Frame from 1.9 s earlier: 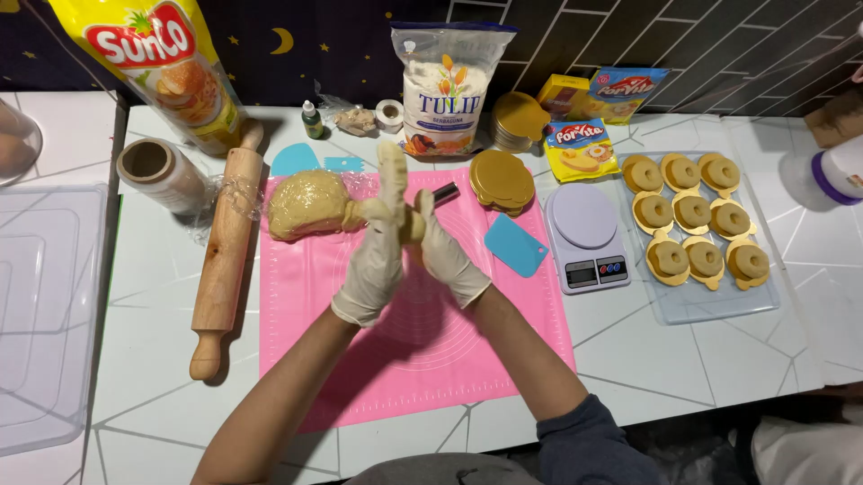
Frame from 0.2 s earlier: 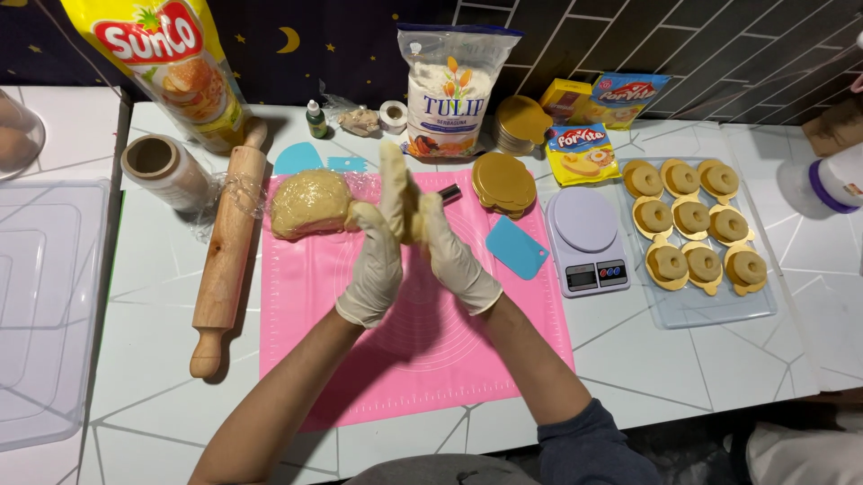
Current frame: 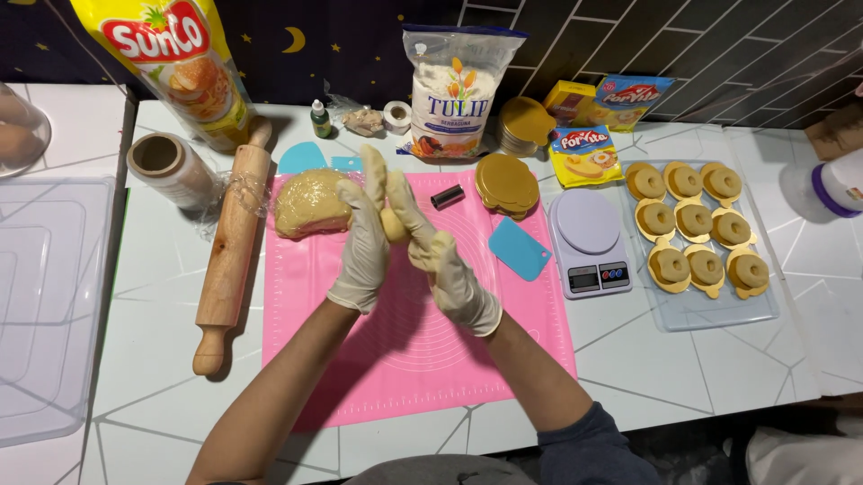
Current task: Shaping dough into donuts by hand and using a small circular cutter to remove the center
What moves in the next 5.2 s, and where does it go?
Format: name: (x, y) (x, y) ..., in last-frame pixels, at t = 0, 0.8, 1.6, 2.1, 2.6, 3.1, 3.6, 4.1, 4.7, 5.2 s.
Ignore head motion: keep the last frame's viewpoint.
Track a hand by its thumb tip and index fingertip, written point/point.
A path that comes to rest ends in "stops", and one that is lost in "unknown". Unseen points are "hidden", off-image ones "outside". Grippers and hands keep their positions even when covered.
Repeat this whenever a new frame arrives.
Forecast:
small dough ball: (392, 224) (397, 222) (393, 216) (385, 222) (419, 223) (385, 233) (387, 233) (384, 229) stops
left hand: (358, 192)/(365, 150) (362, 186)/(380, 143) (371, 193)/(377, 153) (359, 178)/(401, 162) (389, 211)/(394, 168) (314, 193)/(387, 159) (388, 190)/(393, 160) (419, 220)/(402, 163) (402, 212)/(386, 143) (322, 199)/(373, 152)
right hand: (400, 224)/(388, 176) (407, 245)/(393, 195) (402, 246)/(395, 190) (407, 233)/(382, 213) (427, 190)/(389, 178) (447, 207)/(411, 185) (459, 198)/(434, 181) (393, 231)/(393, 194) (381, 241)/(376, 187) (395, 251)/(382, 202)

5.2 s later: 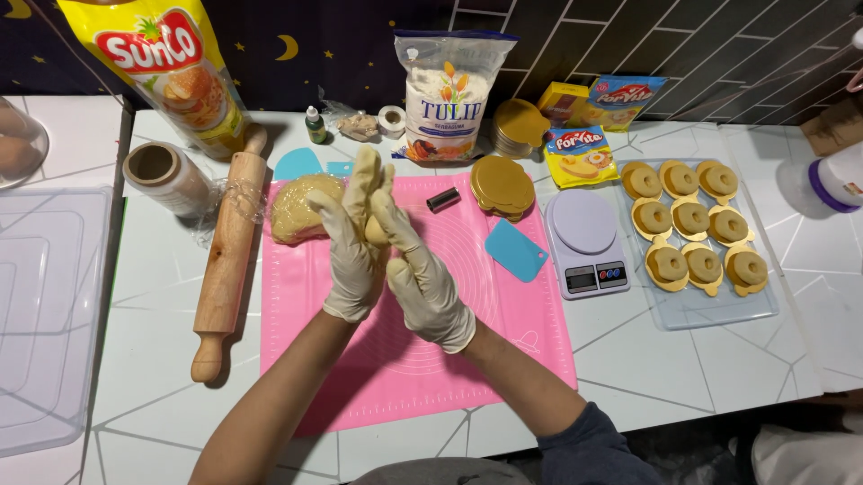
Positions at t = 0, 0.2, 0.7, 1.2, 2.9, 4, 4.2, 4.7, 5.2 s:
small dough ball: (376, 230) (378, 231) (382, 231) (398, 241) hidden hidden hidden (401, 228) (393, 222)
left hand: (315, 206)/(366, 159) (330, 212)/(373, 162) (362, 186)/(392, 165) (387, 196)/(376, 160) (376, 205)/(387, 166) (388, 239)/(410, 167) (384, 244)/(385, 199) (395, 228)/(394, 174) (398, 230)/(388, 159)
right hand: (388, 257)/(374, 208) (406, 229)/(405, 172) (415, 232)/(400, 193) (425, 225)/(408, 188) (375, 263)/(369, 213) (426, 224)/(419, 182) (394, 263)/(381, 199) (414, 249)/(393, 186) (407, 233)/(397, 189)

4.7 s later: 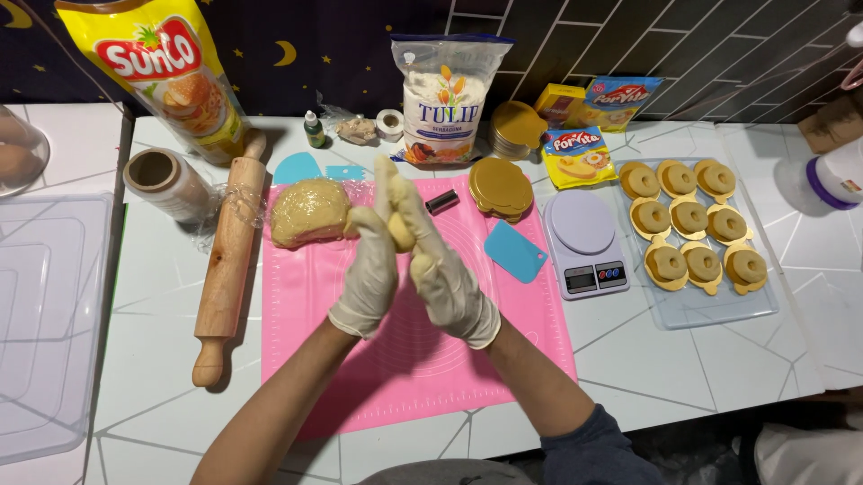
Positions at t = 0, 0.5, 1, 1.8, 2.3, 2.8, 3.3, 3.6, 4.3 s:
small dough ball: (401, 232) (392, 226) (383, 220) (382, 233) (405, 229) (402, 237) (399, 244) stops
left hand: (394, 232)/(393, 178) (397, 234)/(387, 163) (371, 225)/(371, 155) (345, 216)/(359, 152) (361, 229)/(385, 164) (364, 200)/(387, 172) (399, 216)/(385, 180) (349, 212)/(377, 175) (360, 225)/(391, 178)
right hand: (413, 252)/(392, 189) (406, 237)/(396, 193) (396, 257)/(389, 209) (396, 251)/(380, 200) (407, 246)/(400, 182) (400, 250)/(386, 218) (403, 229)/(399, 197) (430, 232)/(410, 176) (404, 250)/(391, 201)

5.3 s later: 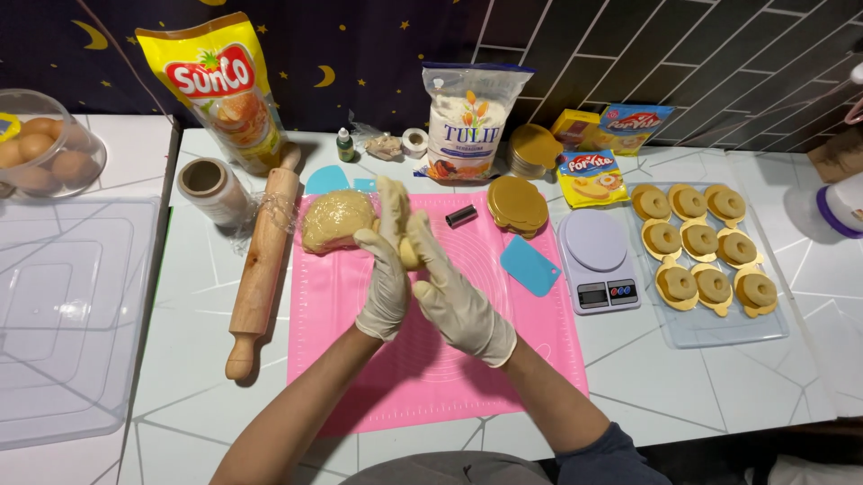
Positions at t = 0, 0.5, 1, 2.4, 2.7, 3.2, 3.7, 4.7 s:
small dough ball: (409, 252) (438, 249) (425, 251) (436, 245) (440, 245) (444, 244) (446, 287) (438, 289)
left hand: (375, 225)/(379, 188) (405, 237)/(423, 193) (393, 256)/(410, 184) (406, 256)/(414, 192) (364, 230)/(415, 191) (367, 202)/(414, 194) (416, 256)/(421, 245) (432, 293)/(425, 267)
right hand: (422, 275)/(411, 222) (443, 260)/(437, 210) (425, 274)/(425, 225) (440, 257)/(428, 221) (419, 274)/(410, 228) (433, 260)/(441, 217) (455, 264)/(442, 280) (435, 309)/(444, 266)

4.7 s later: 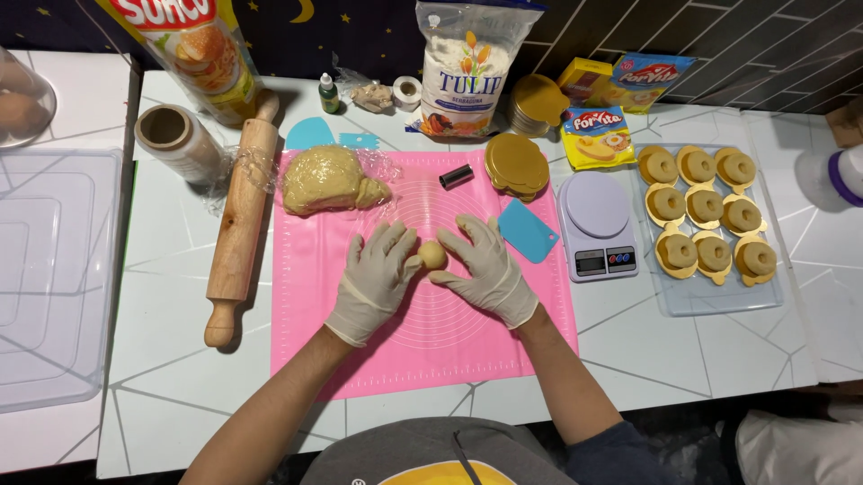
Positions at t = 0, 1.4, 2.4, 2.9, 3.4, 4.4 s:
left hand: (424, 259)/(417, 231) (381, 236)/(383, 209) (383, 238)/(383, 208) (385, 239)/(383, 208) (384, 239)/(383, 206) (448, 289)/(442, 242)
right hand: (428, 276)/(438, 231) (425, 280)/(423, 245) (409, 290)/(408, 250) (410, 293)/(413, 248) (400, 303)/(405, 259) (475, 240)/(473, 216)

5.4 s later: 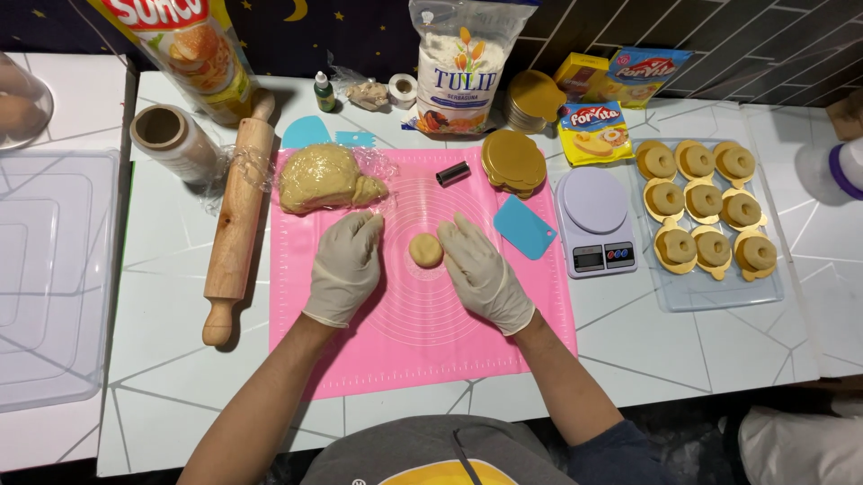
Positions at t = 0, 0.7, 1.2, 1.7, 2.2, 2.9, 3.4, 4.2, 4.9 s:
left hand: (379, 237)/(384, 222) (377, 235)/(386, 221) (378, 235)/(387, 220) (378, 234)/(387, 219) (379, 236)/(387, 218) (447, 292)/(436, 241) (463, 312)/(441, 247) (378, 243)/(382, 213) (381, 244)/(384, 212)
right hand: (445, 258)/(436, 231) (445, 266)/(437, 234) (418, 281)/(423, 241) (406, 301)/(415, 256) (418, 295)/(423, 254) (472, 251)/(464, 233) (465, 252)/(458, 237) (431, 278)/(427, 243) (406, 281)/(410, 239)

